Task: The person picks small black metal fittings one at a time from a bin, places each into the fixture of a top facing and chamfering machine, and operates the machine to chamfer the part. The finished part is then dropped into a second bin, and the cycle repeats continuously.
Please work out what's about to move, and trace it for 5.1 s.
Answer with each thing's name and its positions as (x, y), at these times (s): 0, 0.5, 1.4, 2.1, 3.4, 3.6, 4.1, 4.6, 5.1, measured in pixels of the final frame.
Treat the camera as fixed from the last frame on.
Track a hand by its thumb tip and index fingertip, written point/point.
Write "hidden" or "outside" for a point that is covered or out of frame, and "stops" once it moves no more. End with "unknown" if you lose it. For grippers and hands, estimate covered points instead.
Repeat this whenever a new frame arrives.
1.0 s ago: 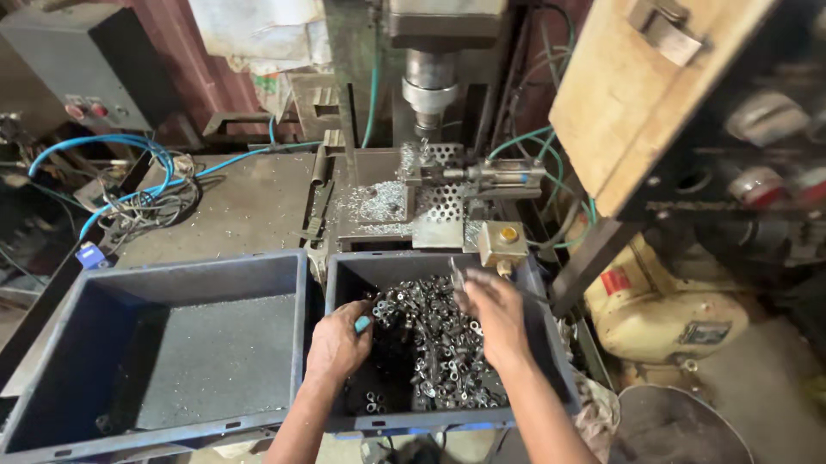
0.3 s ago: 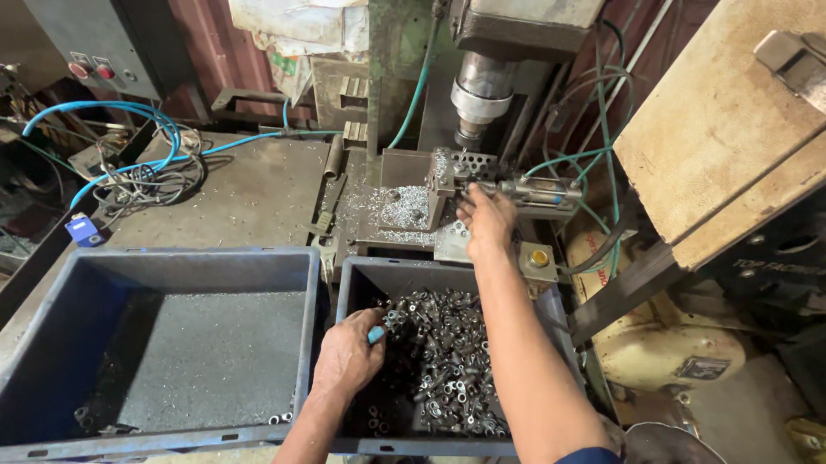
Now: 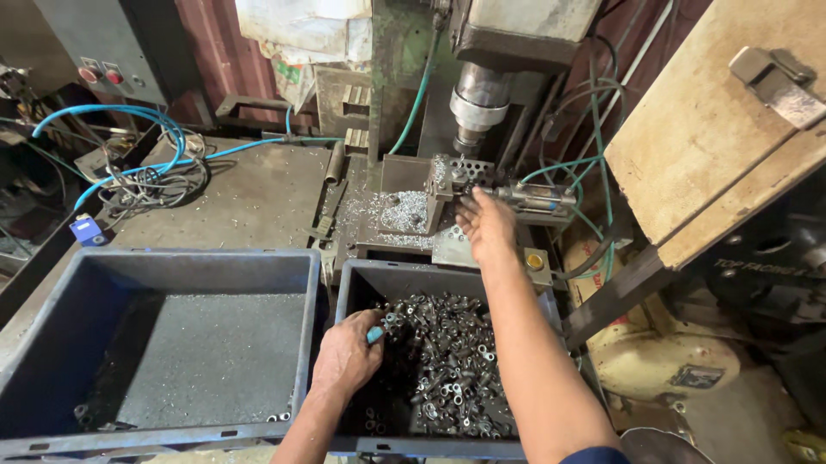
teal-handled screwdriver: (376, 334) (376, 333) (377, 332) (378, 332) (379, 332) (379, 333) (377, 328) (305, 315) (174, 358)
left hand: (378, 333)/(381, 314) (378, 335)/(381, 315) (377, 335)/(381, 314) (378, 333)/(382, 312) (379, 332)/(381, 311) (379, 337)/(384, 312) (378, 331)/(382, 310) (328, 306)/(320, 291) (185, 379)/(183, 380)
right hand: (477, 191)/(476, 194) (478, 191)/(474, 193) (471, 203)/(478, 198) (471, 200)/(474, 200) (480, 210)/(480, 201) (524, 251)/(529, 243) (513, 291)/(536, 262) (476, 391)/(494, 358) (471, 392)/(483, 362)

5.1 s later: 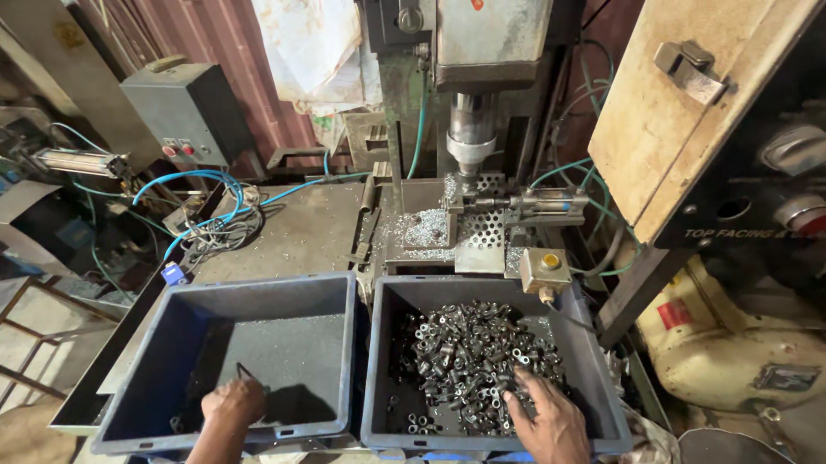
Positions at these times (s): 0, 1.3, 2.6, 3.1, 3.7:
teal-handled screwdriver: (245, 379) (301, 374) (442, 371) (484, 427) (461, 364)
small black metal fitting: hidden hidden hidden (502, 388) (556, 360)
left hand: (255, 397)/(254, 399) (309, 409)/(306, 406) (480, 395)/(469, 384) (488, 430)/(493, 395) (465, 410)/(450, 354)
right hand: (510, 395)/(519, 365) (500, 400)/(508, 376) (499, 409)/(496, 387) (501, 408)/(496, 400) (550, 367)/(549, 357)

